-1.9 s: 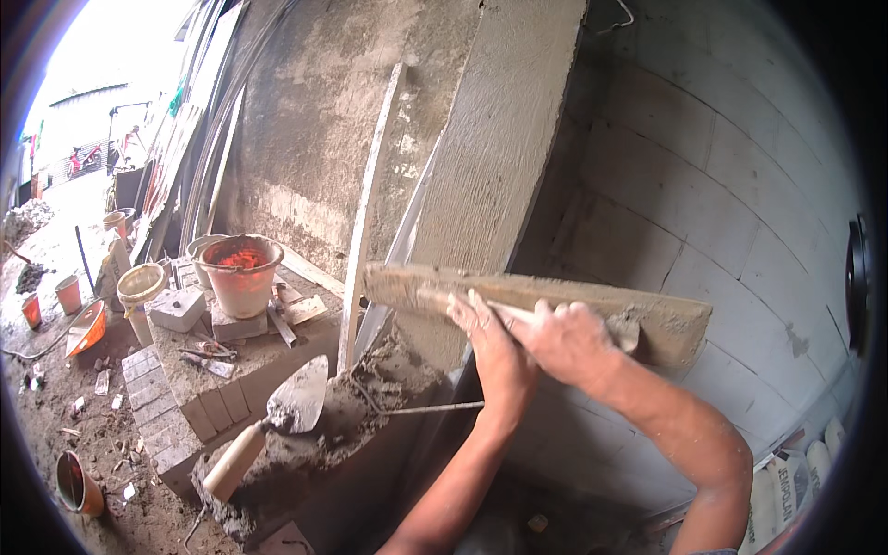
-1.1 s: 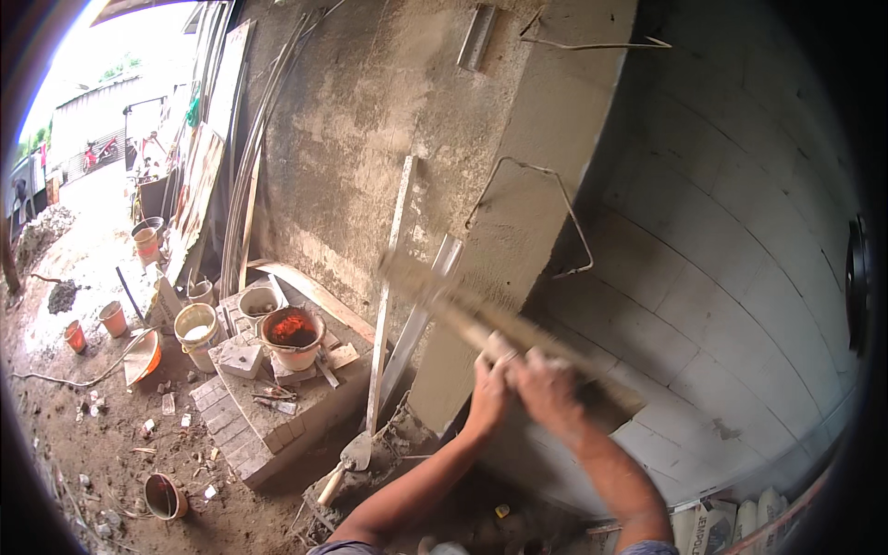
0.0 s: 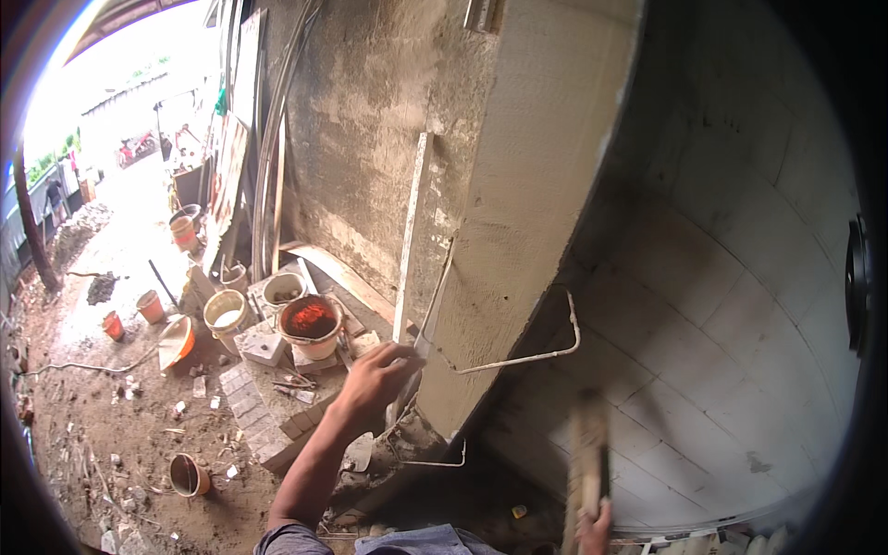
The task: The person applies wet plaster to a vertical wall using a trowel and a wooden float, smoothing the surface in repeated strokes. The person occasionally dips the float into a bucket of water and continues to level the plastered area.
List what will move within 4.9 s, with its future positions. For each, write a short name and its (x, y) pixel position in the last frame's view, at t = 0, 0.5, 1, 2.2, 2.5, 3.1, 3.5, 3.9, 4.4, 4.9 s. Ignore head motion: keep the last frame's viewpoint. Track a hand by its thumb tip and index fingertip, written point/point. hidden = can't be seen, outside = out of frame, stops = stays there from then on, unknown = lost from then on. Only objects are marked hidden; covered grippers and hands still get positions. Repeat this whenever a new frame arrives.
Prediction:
long wooden float: (588, 472) (620, 266) (532, 430) (476, 425) (513, 504) (738, 349) (502, 301) (446, 436) (447, 419) (460, 367)
bent metal rod clamp: (506, 362) (533, 361) (571, 226) (571, 189) (513, 358) (536, 364) (514, 368) stops
left hand: (411, 373)/(420, 364) (461, 363)/(463, 350) (497, 220)/(508, 198) (494, 185)/(496, 177) (418, 341)/(432, 337) (436, 369)/(459, 348) (417, 374)/(421, 357) (427, 439)/(432, 435) (437, 421)/(441, 418) (468, 404)/(454, 393)
right hand: (586, 512)/(604, 497) (667, 384)/(687, 316) (531, 493)/(547, 462) (455, 431)/(446, 401) (511, 528)/(523, 508) (720, 461)/(752, 423) (547, 390)/(528, 331) (442, 461)/(435, 434) (449, 446)/(440, 420) (469, 427)/(476, 395)

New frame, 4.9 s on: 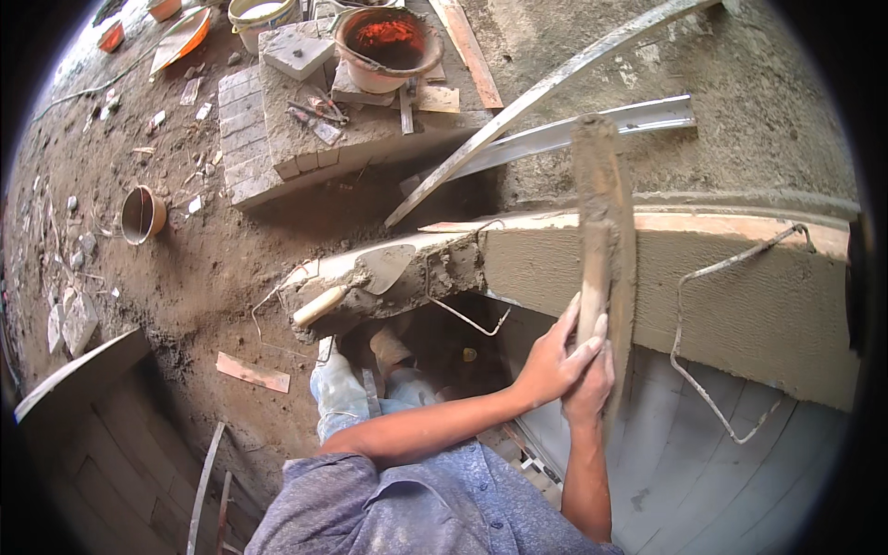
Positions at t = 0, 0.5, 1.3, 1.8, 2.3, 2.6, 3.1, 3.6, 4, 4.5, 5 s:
long wooden float: (605, 271) (511, 277) (504, 267) (535, 265) (648, 268) (664, 283) (704, 267) (602, 309) (544, 455) (772, 491) (814, 359)
bent metal rod clamp: (680, 368) (680, 368) (680, 368) (680, 368) (680, 368) (680, 368) (836, 348) hidden (695, 404) (684, 371) (713, 410)
left hand: (590, 334)/(571, 290) (506, 285)/(502, 269) (507, 295)/(489, 273) (538, 297)/(521, 268) (649, 335)/(620, 274) (677, 364)/(658, 286) unknown
right hand: (562, 346)/(595, 317) (500, 319)/(505, 293) (491, 319)/(499, 298) (515, 317)/(527, 297) (631, 340)/(655, 302) (631, 350)/(655, 308) (675, 348)/(719, 300) (580, 389)/(614, 356) (529, 496)/(544, 485) (681, 554)/outside (775, 406)/(817, 374)

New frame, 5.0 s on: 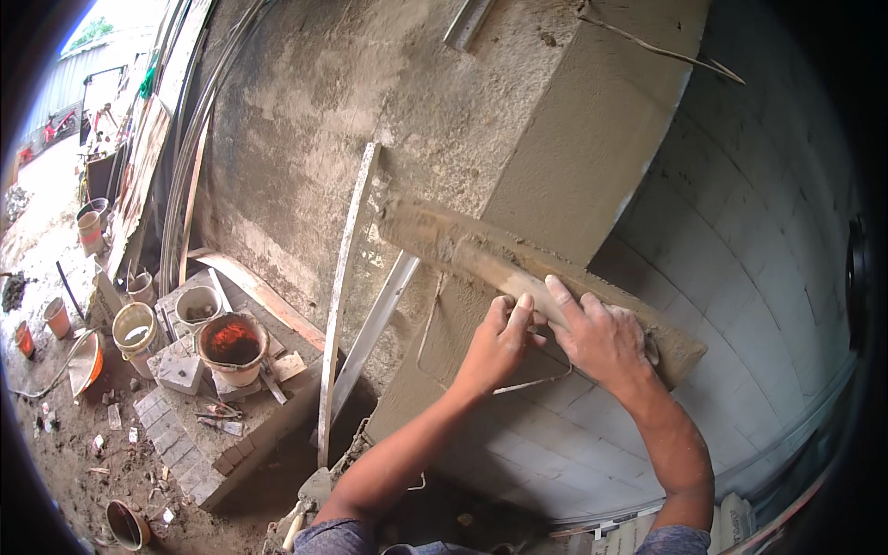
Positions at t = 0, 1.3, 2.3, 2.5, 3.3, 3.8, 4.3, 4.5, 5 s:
long wooden float: (541, 282) (569, 234) (608, 198) (636, 101) (695, 186) (694, 145) (659, 102) (651, 50) (658, 127)
bent metal rod clamp: (655, 50) (655, 50) (655, 50) (655, 50) (677, 16) (682, 11) (678, 43) (683, 11) (684, 13)
left hand: (523, 300)/(527, 307) (558, 233)/(558, 235) (594, 187)/(590, 195) (638, 102)/(627, 111) outside outside (604, 6)/outside outside outside
right hand: (558, 330)/(552, 281) (595, 271)/(582, 230) (616, 208)/(619, 175) (655, 129)/(665, 111) (701, 228)/(707, 168) (699, 156)/(710, 105) (666, 85)/(671, 48) (669, 21)/outside (668, 116)/(676, 73)

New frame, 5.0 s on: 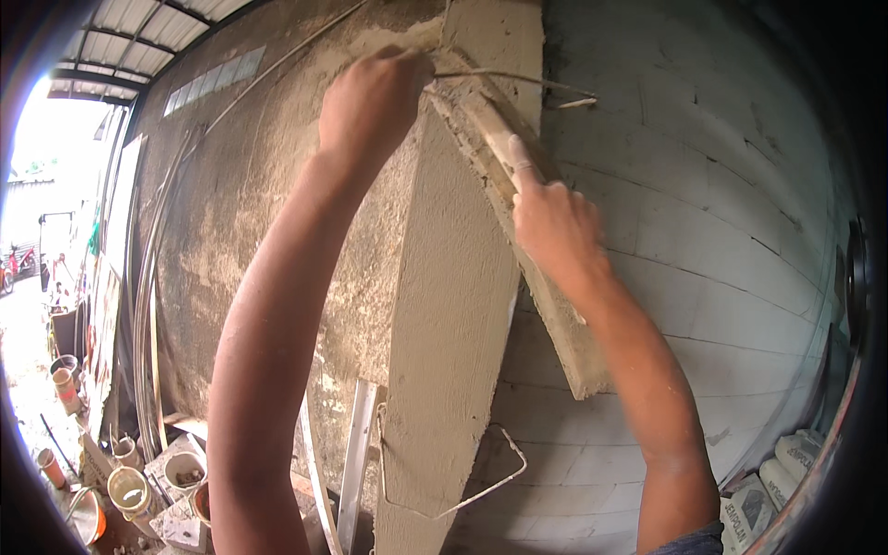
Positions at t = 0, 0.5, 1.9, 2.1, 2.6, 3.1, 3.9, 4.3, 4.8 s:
long wooden float: (524, 208) (520, 258) (508, 307) (516, 412) (596, 435) (522, 511) (470, 511) (473, 503) (442, 541)
bent metal rod clamp: (475, 497) (475, 497) (475, 497) (475, 497) (448, 489) (443, 399) (451, 347) (462, 343) (348, 364)
left hand: (422, 76)/(423, 69) (414, 90)/(408, 86) (333, 540)/(326, 525) outside/(381, 541) (378, 502)/(381, 495) (388, 407)/(362, 390) (423, 378)/(402, 361) (429, 393)/(416, 358) (332, 524)/(303, 480)
right hand: (530, 193)/(525, 142) (531, 278)/(533, 219) (511, 326)/(480, 293) (503, 411)/(463, 393) (620, 483)/(634, 451) (536, 530)/(519, 508) (437, 517)/(407, 502) (451, 523)/(425, 499) (414, 546)/(387, 532)

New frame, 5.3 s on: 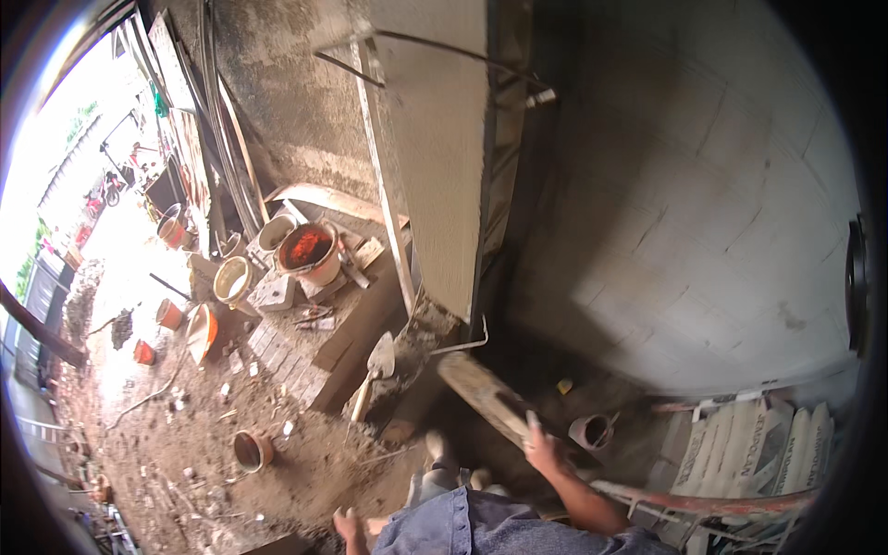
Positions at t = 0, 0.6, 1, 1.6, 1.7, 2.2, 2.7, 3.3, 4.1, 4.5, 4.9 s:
long wooden float: (499, 405) (569, 435) (517, 465) (352, 351) (341, 350) (252, 360) (253, 402) (302, 545) (310, 550) (309, 546) (280, 534)
pointed trowel with wooden handle: (375, 372) (375, 372) (376, 371) (298, 391) (284, 389) (293, 342) (342, 367) (468, 335) (476, 324) (479, 326) (481, 341)
left hand: (351, 507)/(344, 505) (358, 432)/(342, 417) (377, 424)/(360, 406) (311, 411)/(316, 404) (308, 405)/(309, 395) (288, 404)/(279, 398) (278, 443)/(271, 422) outside outside outside/(327, 548) (305, 550)/(302, 543)
right hand: (529, 440)/(533, 414) (563, 462)/(586, 450) (519, 484)/(541, 473) (356, 392)/(370, 374) (338, 384)/(351, 366) (277, 422)/(269, 400) (319, 380)/(323, 382) (482, 350)/(482, 345) (477, 349)/(479, 338) (470, 338)/(469, 329) (492, 347)/(487, 344)

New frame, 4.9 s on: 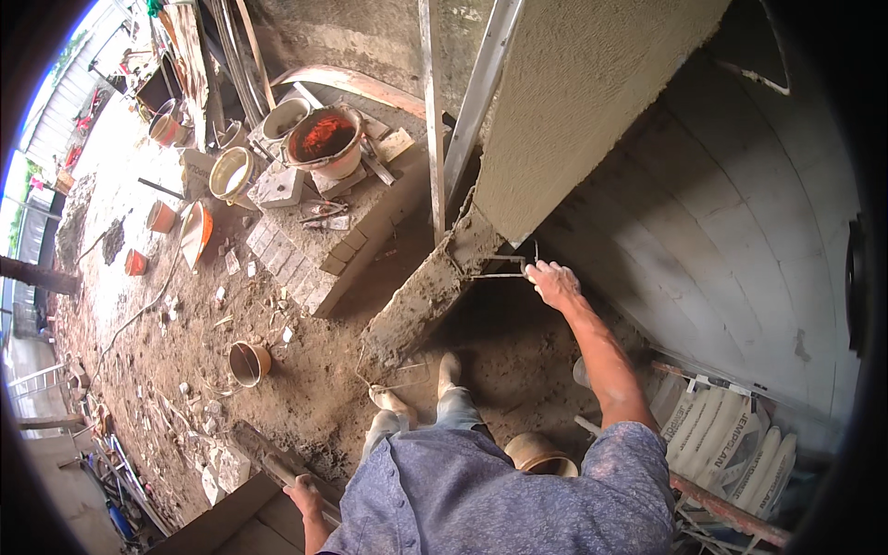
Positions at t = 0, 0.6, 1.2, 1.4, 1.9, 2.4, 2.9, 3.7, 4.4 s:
long wooden float: (284, 469) (238, 373) (254, 328) (364, 376) (400, 423) (408, 368) (403, 349) (416, 357) (489, 434)
pointed trowel with wooden handle: (511, 261) (553, 382) (431, 426) (424, 418) stops
bent metal rod clamp: (382, 387) (382, 387) (382, 387) (382, 387) (363, 375) (384, 363) (389, 358) (389, 358) (402, 347)
left hand: (310, 485)/(308, 477) (242, 393)/(246, 383) (259, 361)/(269, 359) (315, 430)/(327, 432) (350, 367)/(362, 363) (355, 353)/(361, 347) (347, 325)/(354, 319) (361, 336)/(352, 306) (389, 333)/(366, 297)
right hand: (537, 280)/(533, 276) (515, 396)/(534, 395) (390, 447)/(405, 445) (303, 439)/(330, 431) (395, 425)/(400, 430) (391, 359)/(401, 357) (402, 348)/(403, 348) (398, 355)/(413, 355) (485, 434)/(504, 445)

